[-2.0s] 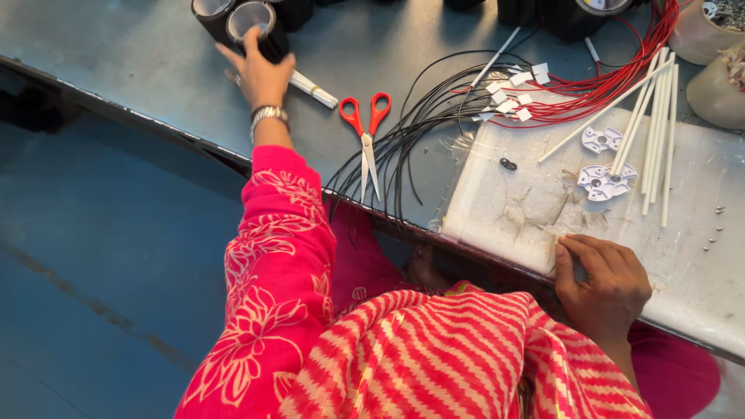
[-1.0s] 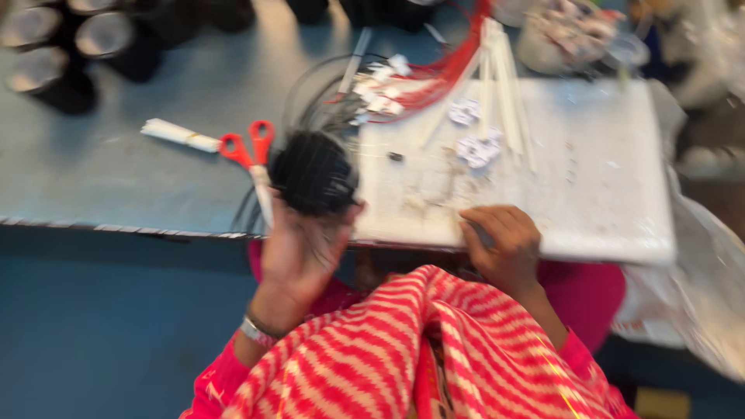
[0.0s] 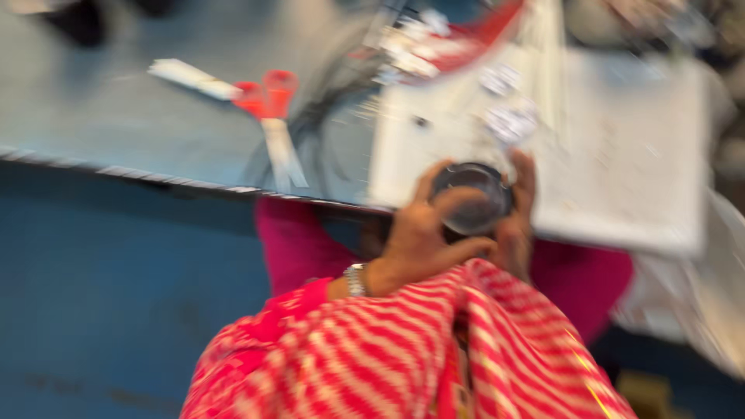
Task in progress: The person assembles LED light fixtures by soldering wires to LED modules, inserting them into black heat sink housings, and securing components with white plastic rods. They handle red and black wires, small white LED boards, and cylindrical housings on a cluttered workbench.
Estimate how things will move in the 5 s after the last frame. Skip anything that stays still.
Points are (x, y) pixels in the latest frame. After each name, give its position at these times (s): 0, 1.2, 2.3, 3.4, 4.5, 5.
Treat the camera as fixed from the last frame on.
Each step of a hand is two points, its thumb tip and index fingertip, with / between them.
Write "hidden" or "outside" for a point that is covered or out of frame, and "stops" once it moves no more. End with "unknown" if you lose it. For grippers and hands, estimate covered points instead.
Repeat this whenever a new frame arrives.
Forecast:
black heat sink housing: (470, 198) (485, 189) (499, 181) stops
bundle of LED chips with red and black wires: (413, 47) (413, 47) (425, 70) (401, 115) (400, 115) (398, 98)
single LED chip with red and black wires: hidden hidden hidden (424, 76) (424, 64) outside
left hand: (485, 244)/(469, 196) outside (435, 55)/(430, 44) (423, 91)/(425, 66) (433, 61)/(413, 57) outside
right hand: (511, 230)/(533, 163) (567, 156)/(540, 138) (495, 44)/(488, 35) (510, 39)/(503, 34) (519, 41)/(513, 35) (520, 89)/(529, 83)

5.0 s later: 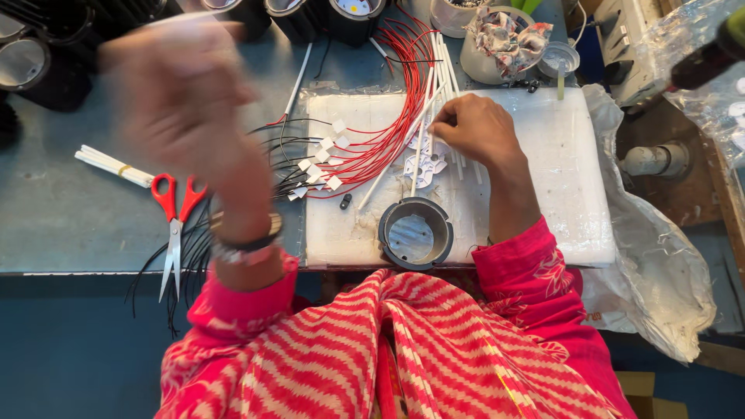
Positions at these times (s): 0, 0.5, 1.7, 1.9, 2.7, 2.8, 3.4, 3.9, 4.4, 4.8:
single LED chip with red and black wires: (186, 21) (423, 135) (412, 119) (413, 121) (422, 125) (424, 125) (430, 124) (428, 129) (410, 128) (403, 133)
round white LED holder: (426, 142) (435, 154) (419, 116) (418, 118) (429, 123) (431, 123) (437, 123) (435, 129) (415, 127) (409, 131)
left hand: (211, 62)/(217, 61) (408, 133)/(420, 130) (407, 122)/(404, 124) (406, 121)/(408, 123) (417, 124)/(416, 129) (417, 125)/(419, 129) (419, 125)/(422, 135) (416, 130)/(418, 139) (402, 128)/(403, 137) (398, 134)/(398, 140)
right hand: (433, 132)/(441, 125) (433, 161)/(447, 140) (418, 125)/(413, 89) (418, 124)/(412, 93) (429, 118)/(424, 103) (432, 117)/(426, 103) (442, 116)/(432, 101) (439, 122)/(430, 105) (420, 127)/(411, 104) (412, 133)/(406, 113)

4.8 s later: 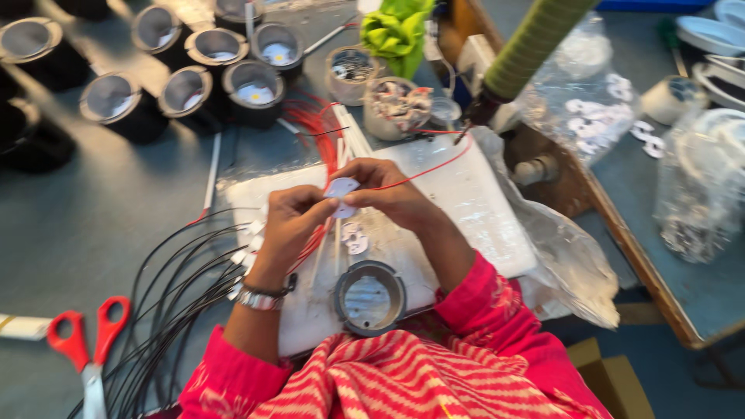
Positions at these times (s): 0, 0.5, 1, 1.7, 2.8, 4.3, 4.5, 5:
single LED chip with red and black wires: (339, 201) (327, 197) (326, 195) (298, 175) (345, 193) (348, 190) (348, 191) (329, 200)
round white LED holder: (342, 197) (330, 196) (328, 194) (299, 171) (347, 193) (350, 190) (350, 192) (332, 201)
small flat paste applicator stick: (449, 126) (449, 126) hidden hidden (450, 124) (443, 98) (439, 101) (439, 110)
left hand: (334, 203)/(335, 208) (321, 202)/(321, 203) (322, 200)/(320, 208) (279, 176)/(282, 183) (341, 200)/(336, 200) (344, 198)/(340, 196) (341, 201)/(336, 200) (324, 206)/(317, 208)
right hand: (348, 200)/(336, 182) (337, 199)/(322, 178) (335, 194)/(322, 176) (344, 200)/(330, 180) (449, 133)/(459, 131) (446, 103)/(446, 103) (443, 108)/(441, 108) (442, 117)/(437, 118)

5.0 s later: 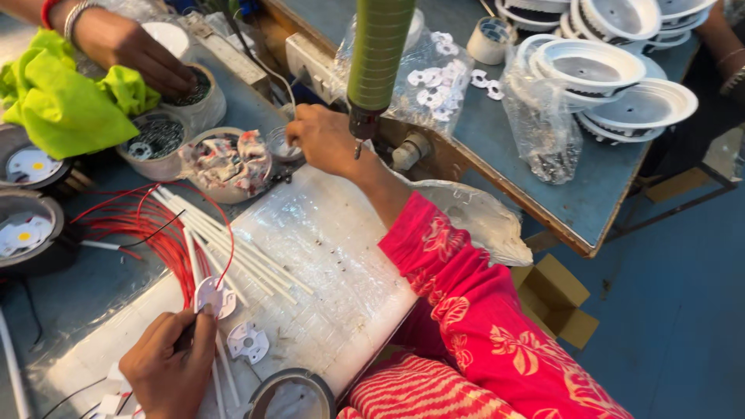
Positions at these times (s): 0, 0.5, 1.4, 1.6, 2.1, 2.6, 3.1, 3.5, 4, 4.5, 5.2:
single LED chip with red and black wires: (211, 299) (223, 292) (225, 288) (224, 288) (226, 286) (226, 283) (226, 283) (229, 280) stops
round white LED holder: (215, 298) (226, 289) (227, 287) (227, 287) (228, 284) (230, 283) (229, 281) (231, 279) stops
small flat paste applicator stick: (287, 142) (310, 141) (304, 144) (302, 142) (301, 147) (306, 127) (318, 134) (315, 145) (322, 149) (323, 153) (327, 124)
left hand: (208, 311)/(199, 317) (219, 306)/(212, 306) (224, 300)/(218, 300) (224, 298)/(217, 300) (225, 299)/(219, 297) (227, 297)/(221, 295) (227, 295)/(223, 298) (229, 293)/(226, 298) stops
right hand: (299, 140)/(295, 143) (323, 139)/(312, 140) (312, 144)/(306, 142) (310, 142)/(303, 141) (310, 147)/(303, 144) (315, 129)/(312, 126) (324, 132)/(326, 131) (326, 152)/(323, 147) (334, 158)/(332, 154) (337, 157)/(334, 156) (335, 129)/(332, 121)

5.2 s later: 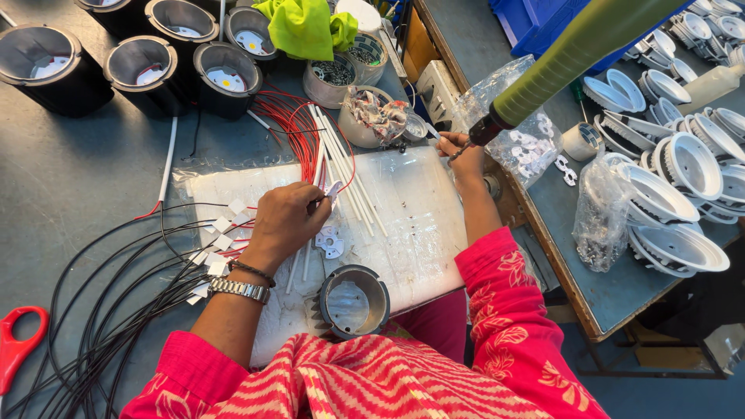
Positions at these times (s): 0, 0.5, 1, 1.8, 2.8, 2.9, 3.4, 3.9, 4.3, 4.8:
small flat paste applicator stick: (434, 133) (427, 141) (437, 145) (440, 137) (434, 134) (433, 135) (431, 139) (430, 134) (421, 140) (356, 176)
left hand: (329, 200)/(320, 202) (329, 200)/(320, 203) (330, 200)/(321, 202) (331, 200)/(320, 203) (334, 198)/(324, 202) (334, 197)/(325, 202) (334, 198)/(325, 203) (335, 195)/(325, 199) (328, 185)/(327, 192) (331, 184)/(335, 193)
right hand: (439, 139)/(439, 132) (435, 146)/(431, 139) (445, 150)/(442, 144) (449, 138)/(449, 137) (449, 132)/(440, 129) (447, 134)/(440, 130) (444, 141)/(436, 135) (437, 136)/(432, 132) (431, 147)/(427, 143) (373, 184)/(370, 173)

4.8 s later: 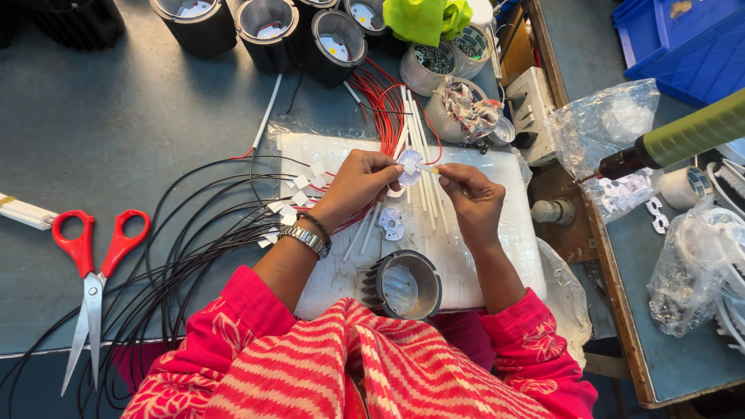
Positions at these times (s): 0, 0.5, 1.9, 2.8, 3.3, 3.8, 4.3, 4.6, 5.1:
small flat paste applicator stick: (427, 169) (423, 173) (476, 160) (504, 144) (505, 142) (506, 146) (482, 151) (447, 169) (420, 172)
right hand: (443, 181)/(443, 169) (433, 184)/(431, 172) (478, 169)/(477, 162) (509, 143)/(509, 143) (513, 140)/(512, 138) (515, 145)/(516, 145) (495, 156)/(490, 156) (454, 179)/(453, 168) (432, 181)/(431, 170)

